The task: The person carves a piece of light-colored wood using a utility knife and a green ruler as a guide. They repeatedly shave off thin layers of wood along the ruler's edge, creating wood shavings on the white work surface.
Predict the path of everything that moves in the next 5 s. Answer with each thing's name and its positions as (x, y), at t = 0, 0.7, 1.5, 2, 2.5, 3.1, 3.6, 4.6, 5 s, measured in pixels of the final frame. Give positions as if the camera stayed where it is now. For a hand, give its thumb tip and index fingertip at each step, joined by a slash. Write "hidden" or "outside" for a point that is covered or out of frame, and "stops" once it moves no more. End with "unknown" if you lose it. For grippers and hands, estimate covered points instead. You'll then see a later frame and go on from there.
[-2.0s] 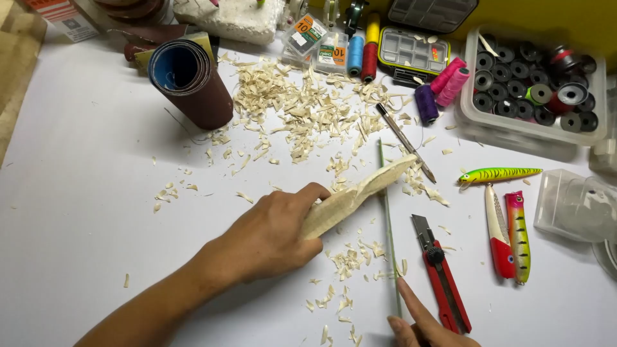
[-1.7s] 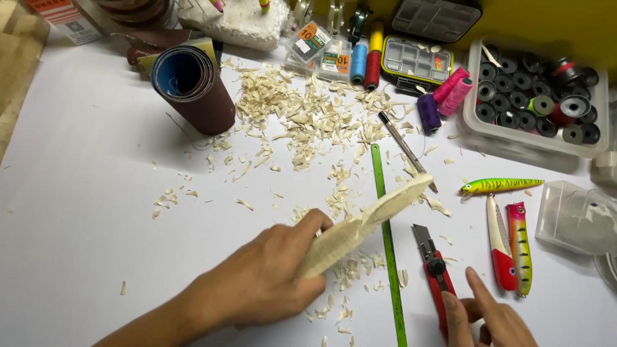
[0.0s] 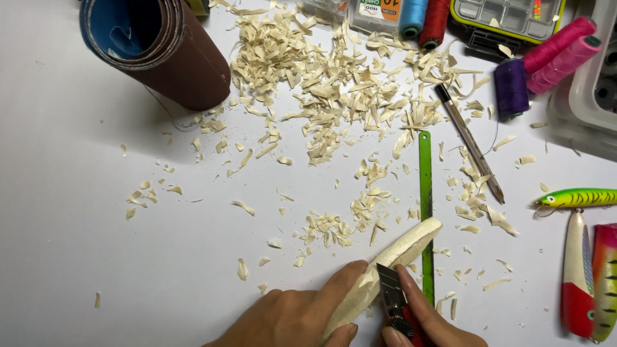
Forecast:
light-colored wooden stick: (342, 313) (340, 308) (341, 308) (343, 309) (329, 307) (354, 264) (347, 256) (344, 256) (341, 258)
red utility knife: (401, 318) (394, 321) (379, 328) (394, 327) outside (432, 307) (400, 292) (370, 275) (365, 285)
left hand: (347, 333)/(365, 269) (350, 332)/(338, 297) (350, 328)/(335, 303) (354, 331)/(336, 307) (314, 298)/(324, 308) (374, 232)/(356, 262) (368, 264)/(369, 271) (352, 173)/(369, 169) (353, 173)/(360, 166)
right hand: (395, 330)/(408, 268) (380, 326)/(398, 301) (365, 337)/(384, 310) (377, 337)/(398, 307) outside/(507, 330) (421, 299)/(421, 313) (394, 280)/(410, 296) (387, 268)/(410, 295) (384, 276)/(401, 299)

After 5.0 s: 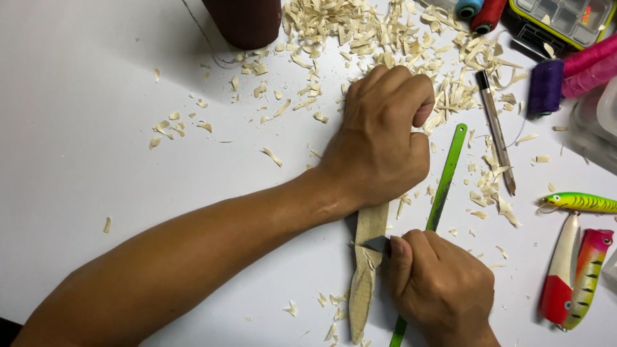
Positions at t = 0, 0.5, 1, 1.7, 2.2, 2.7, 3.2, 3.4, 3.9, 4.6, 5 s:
red utility knife: (384, 246) (379, 252) (379, 253) (381, 246) (378, 256) (377, 257) (374, 264) (377, 270) (379, 252) (379, 260) (377, 265)
left hand: (398, 134)/(412, 125) (393, 125)/(412, 129) (393, 133)/(410, 133) (392, 134)/(411, 135) (395, 135)/(413, 136) (396, 135)/(413, 137) (396, 136)/(414, 136) (393, 135)/(412, 138) (394, 140)/(415, 140) stops
right hand: (405, 239)/(413, 264) (395, 249)/(410, 278) (396, 252)/(407, 281) (396, 248)/(408, 275) (390, 255)/(404, 282) (392, 256)/(403, 281) (389, 262)/(400, 289) (395, 265)/(402, 289) (392, 254)/(401, 271) (394, 262)/(405, 287) (393, 268)/(401, 291)

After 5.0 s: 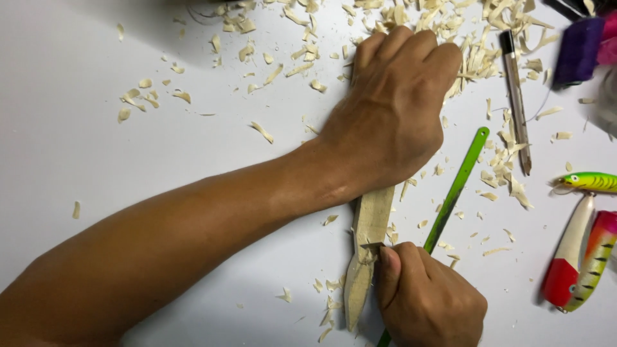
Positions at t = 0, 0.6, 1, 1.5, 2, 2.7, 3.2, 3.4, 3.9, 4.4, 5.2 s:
light-colored wooden stick: (376, 198) (377, 198) (376, 198) (378, 196) (375, 193) (389, 187) (379, 202) (379, 201) (380, 203) (380, 202) (384, 210)
red utility knife: (375, 248) (379, 236) (379, 239) (381, 252) (379, 233) (406, 241) (399, 250) (392, 252) (376, 243) (363, 266) (383, 249)
left hand: (403, 105)/(427, 108) (406, 110)/(428, 107) (407, 106)/(429, 106) (410, 100)/(431, 103) (408, 94)/(429, 100) (423, 91)/(436, 76) (419, 114)/(438, 108) (419, 116)/(441, 113) (425, 108)/(446, 113) (422, 111)/(443, 111) (439, 96)/(460, 115)
right hand: (393, 252)/(400, 275) (392, 239)/(403, 260) (395, 241)/(403, 262) (401, 249)/(403, 264) (394, 237)/(400, 248) (410, 252)/(407, 238) (417, 249)/(406, 251) (408, 251)/(403, 253) (394, 231)/(409, 270) (384, 253)/(395, 285) (409, 241)/(408, 266)

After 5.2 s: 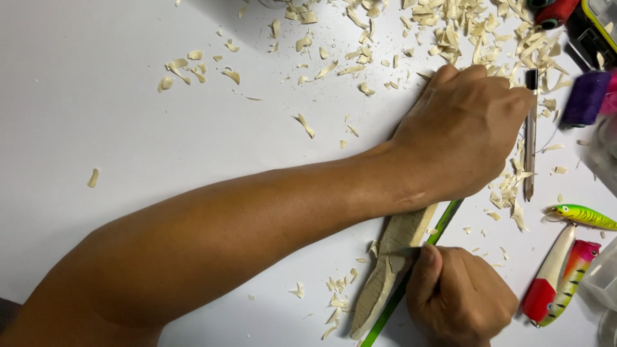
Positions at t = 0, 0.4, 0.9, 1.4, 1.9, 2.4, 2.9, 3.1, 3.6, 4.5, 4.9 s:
red utility knife: (411, 254) (409, 264) (408, 257) (408, 261) (413, 255) (411, 260) (409, 263) (409, 262) (416, 273) (416, 257) (409, 256)
left hand: (482, 117)/(498, 138) (494, 113)/(504, 139) (500, 114)/(508, 137) (493, 116)/(510, 135) (496, 114)/(509, 137) (503, 113)/(511, 136) (498, 115)/(509, 137) (503, 116)/(510, 135) (498, 114)/(508, 138) stops
right hand: (442, 249)/(430, 272) (436, 261)/(420, 270) (437, 254)/(419, 264) (433, 256)/(420, 275) (445, 253)/(426, 265) (441, 256)/(425, 280) (437, 260)/(421, 275) (438, 261)/(419, 274) (452, 267)/(423, 277) (444, 251)/(423, 269) (438, 253)/(423, 277)

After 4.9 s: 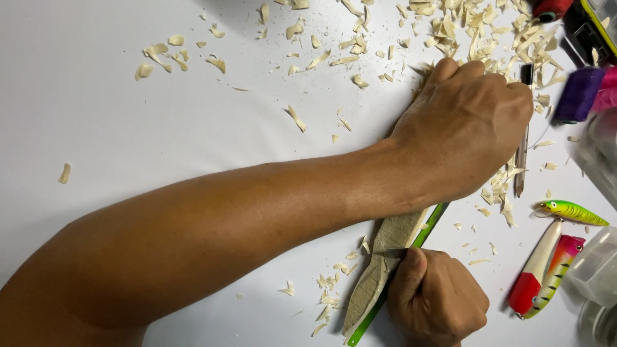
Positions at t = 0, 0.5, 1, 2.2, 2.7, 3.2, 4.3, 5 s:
light-colored wooden stick: (400, 218) (400, 215) (387, 198) (449, 219) (449, 219) (449, 219) (452, 220) (450, 210)
red utility knife: (397, 254) (396, 256) (442, 288) (507, 318) (501, 318) (505, 323) (532, 322) (512, 286)
left hand: (488, 108)/(498, 134) (476, 110)/(496, 132) (420, 112)/(460, 103) unknown
right hand: (426, 252)/(410, 275) (422, 254)/(408, 281) (400, 257)/(407, 281) (473, 269)/(473, 300) (465, 273)/(466, 299) (473, 268)/(466, 288) (499, 287)/(491, 284) (484, 241)/(480, 274)

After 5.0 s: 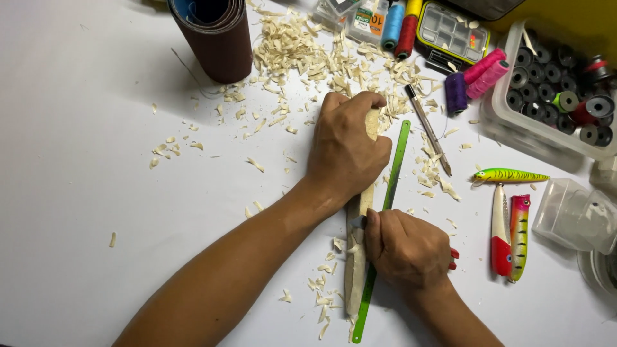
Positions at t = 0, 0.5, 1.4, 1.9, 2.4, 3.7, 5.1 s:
red utility knife: (407, 241) (401, 247) (403, 255) (406, 259) (407, 263) (408, 269) (413, 274)
left hand: (371, 138)/(381, 103) (373, 138)/(379, 106) (374, 140)/(386, 107) (375, 142)/(387, 108) (377, 142)/(388, 109) (374, 141)/(389, 109) (382, 142)/(394, 108)
right hand: (374, 214)/(387, 241) (371, 218)/(385, 245) (374, 223)/(387, 248) (378, 226)/(391, 255) (379, 231)/(392, 261) (378, 238)/(391, 262) (375, 267)/(375, 234)

